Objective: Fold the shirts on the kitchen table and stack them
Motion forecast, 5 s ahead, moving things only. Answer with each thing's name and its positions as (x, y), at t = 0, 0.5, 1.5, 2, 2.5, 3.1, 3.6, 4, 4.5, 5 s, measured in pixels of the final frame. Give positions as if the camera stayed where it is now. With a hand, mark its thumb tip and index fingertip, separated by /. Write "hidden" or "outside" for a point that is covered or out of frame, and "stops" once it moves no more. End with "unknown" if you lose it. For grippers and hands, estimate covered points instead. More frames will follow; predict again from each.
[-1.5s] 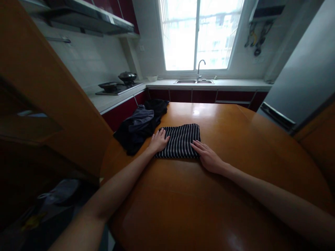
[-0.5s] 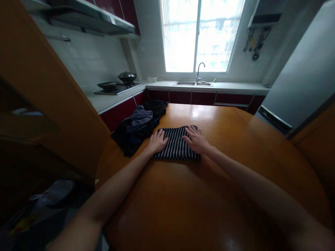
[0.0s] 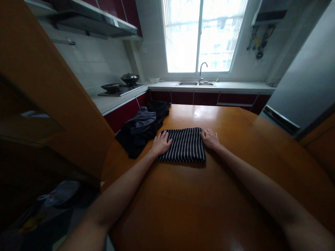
black-and-white striped shirt: (182, 145) (180, 145) (210, 136) (258, 131) (263, 134) stops
left hand: (171, 139)/(168, 133) (162, 139)/(158, 134) (192, 136)/(191, 128) (239, 130)/(236, 122) (231, 128)/(232, 123) (198, 132)/(201, 132) (200, 141)/(203, 143) (190, 143)/(194, 144) (191, 144)/(195, 144) (153, 123)/(153, 118)
right hand: (200, 132)/(203, 130) (197, 148)/(200, 139) (228, 143)/(227, 134) (280, 139)/(284, 136) (289, 138)/(293, 136) (239, 138)/(238, 132) (225, 143)/(222, 139) (216, 143)/(214, 138) (217, 145)/(215, 140) (217, 145)/(215, 141)

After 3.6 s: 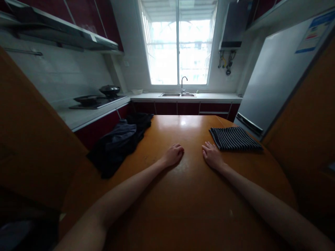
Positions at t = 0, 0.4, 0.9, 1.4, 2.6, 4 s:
gray-blue shirt: (120, 134) (120, 134) (120, 134) (122, 135) (148, 145) (170, 155)
left hand: (182, 151)/(184, 153) (172, 155)/(176, 155) (173, 155)/(177, 155) (132, 138)/(133, 132) (182, 164)/(184, 161) (187, 178)/(193, 173)
right hand: (204, 151)/(202, 147) (197, 151)/(196, 147) (198, 154)/(196, 149) (198, 154)/(197, 149) (198, 153)/(196, 149) (201, 145)/(197, 144)

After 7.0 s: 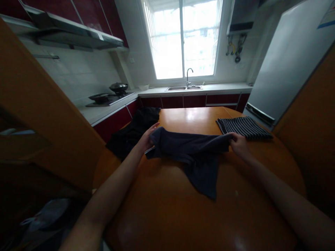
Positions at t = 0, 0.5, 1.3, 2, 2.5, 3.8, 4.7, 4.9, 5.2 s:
gray-blue shirt: (195, 152) (195, 154) (188, 155) (188, 151) (187, 151) (184, 155) (172, 154) stops
left hand: (156, 128)/(158, 123) (158, 136)/(161, 132) (151, 125)/(150, 126) (151, 131)/(149, 131) (162, 150)/(166, 138) (179, 147)/(180, 136) (138, 152)/(144, 143) (146, 154)/(147, 144) (154, 151)/(155, 148)
right hand: (227, 138)/(224, 136) (226, 143)/(220, 136) (215, 145)/(213, 145) (209, 126)/(207, 126) (188, 171)/(185, 162) (189, 164)/(184, 156) (202, 157)/(193, 153) (196, 175)/(191, 167) (204, 158)/(196, 156)

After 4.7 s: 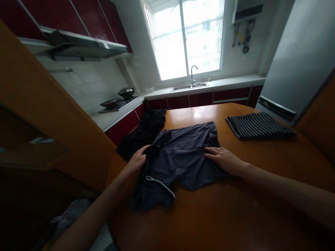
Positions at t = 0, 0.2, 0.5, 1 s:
gray-blue shirt: (181, 157) (181, 157) (182, 155) (195, 140)
left hand: (146, 155)/(152, 146) (155, 158)/(155, 147) (163, 154)/(163, 150) (178, 148)/(181, 141)
right hand: (213, 160)/(203, 156) (208, 180)/(201, 171) (216, 161)/(206, 158) (217, 128)/(215, 122)

